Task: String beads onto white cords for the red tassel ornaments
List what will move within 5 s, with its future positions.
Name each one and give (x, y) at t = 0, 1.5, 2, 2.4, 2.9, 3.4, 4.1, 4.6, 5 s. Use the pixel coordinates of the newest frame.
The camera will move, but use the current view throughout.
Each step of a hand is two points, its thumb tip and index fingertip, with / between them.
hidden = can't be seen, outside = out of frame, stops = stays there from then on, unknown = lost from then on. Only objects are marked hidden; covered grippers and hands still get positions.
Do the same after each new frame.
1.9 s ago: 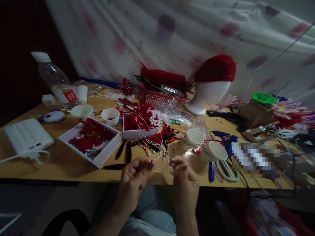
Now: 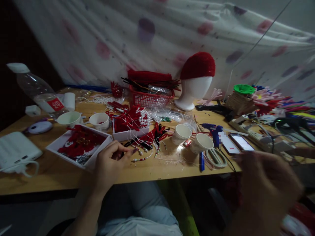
white beading cord: (182, 161) (143, 176) (147, 170) (149, 170) (153, 170) (147, 171) (144, 170) stops
left hand: (133, 149)/(129, 155) (137, 173)/(138, 179) (95, 153)/(99, 156) (83, 147)/(87, 152) (86, 146)/(87, 151) (96, 146)/(95, 160) (139, 162)/(140, 164) stops
right hand: (244, 151)/(244, 156) (149, 181)/(142, 180) (150, 175)/(144, 176) (154, 178)/(149, 177) (156, 175)/(152, 176) (151, 176)/(146, 177) (146, 173)/(143, 174) (146, 173)/(143, 177) (148, 172)/(145, 175)

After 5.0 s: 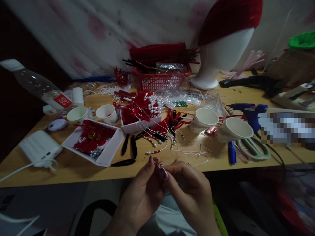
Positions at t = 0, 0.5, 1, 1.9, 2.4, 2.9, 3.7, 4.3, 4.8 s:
white beading cord: (160, 167) (161, 172) (162, 173) (163, 173) (164, 174) (166, 171) (195, 155) (196, 154) (189, 152)
small silver bead: (158, 164) (159, 168) (160, 170) (161, 172) hidden hidden hidden hidden hidden
left hand: (155, 160)/(155, 159) (162, 163)/(158, 161) (161, 163)/(159, 164) (161, 172)/(158, 171) (162, 172)/(158, 171) (164, 162)/(162, 172) (166, 152)/(168, 155) (168, 151)/(170, 153) (161, 134)/(156, 139)
right hand: (164, 172)/(161, 175) (163, 177)/(163, 183) (164, 178)/(163, 183) (163, 178)/(160, 181) (164, 177)/(158, 177) (170, 170)/(168, 172) (218, 170)/(216, 170) (219, 170)/(218, 170) (225, 165)/(224, 166)

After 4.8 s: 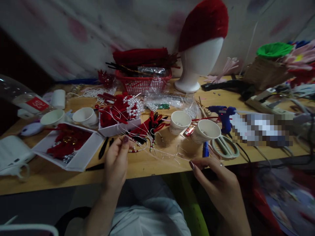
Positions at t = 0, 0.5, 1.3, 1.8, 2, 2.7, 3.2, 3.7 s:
white beading cord: (160, 153) (140, 132) (125, 141) (116, 160) (118, 157) (141, 152) (138, 168) (140, 161)
left hand: (132, 136)/(130, 142) (113, 106)/(110, 112) (114, 135)/(126, 134) (99, 155)/(104, 153) (66, 156)/(77, 156) (126, 159)/(128, 150) (139, 176)/(136, 143) (136, 168)/(138, 172)
right hand: (193, 165)/(192, 165) (163, 152)/(165, 151) (127, 145)/(127, 155) (126, 162)/(125, 168) (146, 151)/(152, 166) (151, 159)/(151, 159) (136, 177)/(131, 174) (141, 160)/(144, 167)

